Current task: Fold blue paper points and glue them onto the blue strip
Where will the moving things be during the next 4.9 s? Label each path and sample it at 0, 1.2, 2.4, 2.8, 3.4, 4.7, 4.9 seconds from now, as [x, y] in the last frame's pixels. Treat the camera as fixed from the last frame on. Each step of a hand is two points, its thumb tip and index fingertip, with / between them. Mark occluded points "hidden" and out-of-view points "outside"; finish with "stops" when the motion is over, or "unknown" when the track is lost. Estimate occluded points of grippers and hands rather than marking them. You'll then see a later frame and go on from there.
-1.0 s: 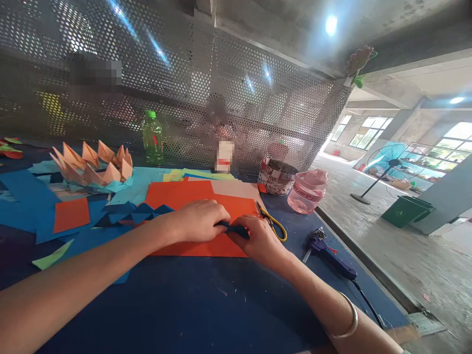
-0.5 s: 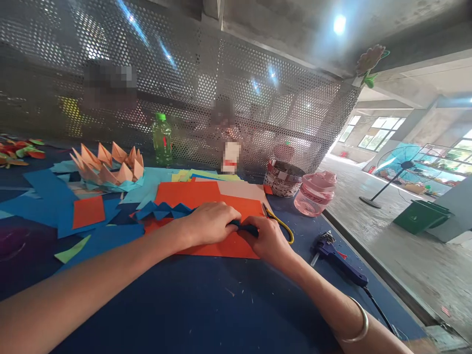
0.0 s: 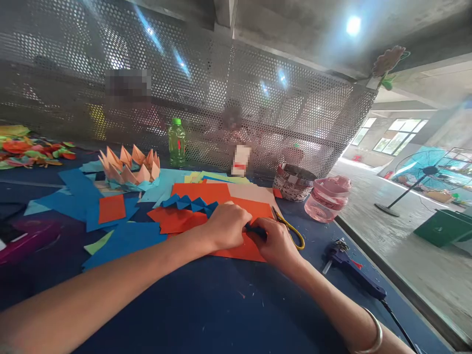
blue zigzag paper strip: [206, 207] [205, 195] [209, 198] stops
blue paper square: hidden hidden hidden [224, 214] [235, 222] [233, 233] [234, 234]
left hand: [241, 228]/[243, 232] [240, 201]/[248, 196] unknown
right hand: [251, 234]/[251, 235] [271, 212]/[266, 204] [252, 234]/[244, 230] [254, 231]/[249, 213] [240, 236]/[242, 232] [246, 229]/[251, 231] [247, 231]/[253, 219]

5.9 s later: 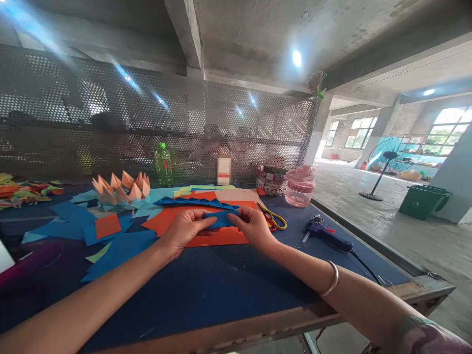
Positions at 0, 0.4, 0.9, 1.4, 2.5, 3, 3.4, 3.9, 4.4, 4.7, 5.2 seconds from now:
blue paper square: [219, 219] [218, 220] [219, 217] [214, 211] [222, 218] [227, 215] [222, 217] [222, 217] [222, 215] [221, 215] [217, 219]
left hand: [221, 219]/[220, 220] [224, 225]/[219, 222] [225, 223]/[219, 220] [217, 216]/[212, 210] [222, 228]/[218, 218] [221, 223]/[217, 215] [224, 227]/[213, 231] [220, 225]/[202, 229] [217, 223]/[201, 226] [215, 222]/[200, 227] [213, 208]/[212, 213]
right hand: [228, 215]/[237, 224] [227, 218]/[235, 226] [222, 227]/[224, 220] [228, 220]/[231, 212] [226, 226]/[228, 212] [230, 222]/[232, 210] [225, 226]/[229, 213] [227, 224]/[231, 212] [230, 222]/[233, 210] [232, 221]/[233, 210] [233, 222]/[231, 216]

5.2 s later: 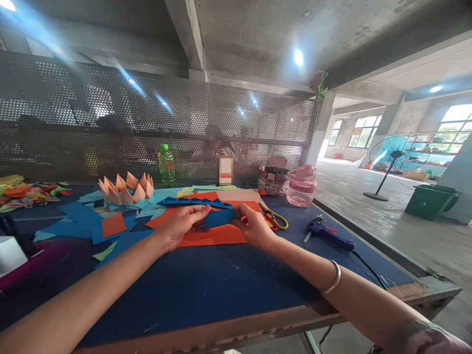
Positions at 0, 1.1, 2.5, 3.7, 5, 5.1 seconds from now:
left hand: [214, 208]/[214, 213] [222, 236]/[225, 233] [224, 236]/[230, 226] [227, 234]/[227, 227] [227, 230]/[222, 231] [227, 229]/[222, 230]
right hand: [234, 221]/[232, 215] [232, 223]/[227, 209] [225, 228]/[232, 230] [225, 228]/[237, 202] [224, 229]/[232, 205] [224, 227]/[232, 205]

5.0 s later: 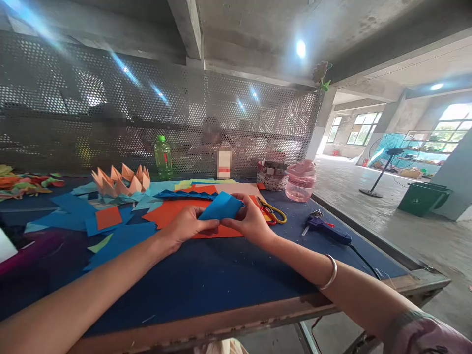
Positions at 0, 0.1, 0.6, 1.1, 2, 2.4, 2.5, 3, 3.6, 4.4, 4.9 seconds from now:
blue paper square: [221, 207] [222, 208] [221, 204] [221, 202] [228, 201] [224, 201] [223, 201] [221, 204] [216, 204] stops
left hand: [225, 224]/[220, 224] [225, 222]/[220, 224] [223, 221]/[217, 223] [220, 218]/[214, 220] [210, 210]/[219, 196] [220, 216]/[222, 219] [221, 216]/[221, 220] [223, 219]/[217, 202] [224, 222]/[223, 212] [219, 213]/[219, 213] [220, 210]/[219, 212]
right hand: [221, 222]/[230, 199] [222, 221]/[230, 198] [225, 219]/[231, 198] [230, 213]/[233, 195] [230, 211]/[230, 212] [226, 214]/[226, 216] [225, 215]/[225, 217] [222, 218]/[223, 220] [219, 220]/[223, 223] [218, 223]/[223, 228] [220, 219]/[223, 228]

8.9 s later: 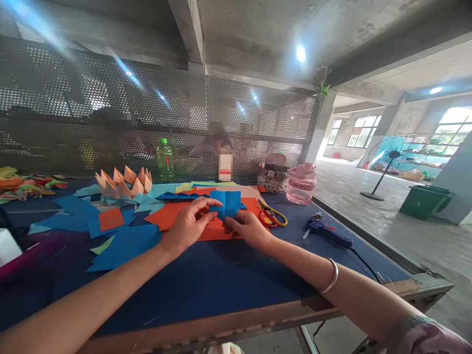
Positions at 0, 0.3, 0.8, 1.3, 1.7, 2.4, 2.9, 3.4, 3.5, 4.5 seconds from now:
left hand: [219, 212]/[221, 206] [223, 217]/[221, 220] [225, 219]/[218, 221] [222, 217]/[217, 219] [223, 218]/[220, 221] [224, 217]/[213, 196] [223, 211]/[220, 202] [222, 213]/[219, 220] [218, 205]/[217, 219] [226, 219]/[223, 219]
right hand: [222, 218]/[226, 228] [221, 223]/[224, 234] [220, 225]/[223, 239] [220, 225]/[219, 236] [218, 226]/[221, 239] [218, 228]/[222, 241] [220, 225]/[224, 237] [220, 223]/[224, 236] [220, 222]/[225, 236] [227, 219]/[226, 216]

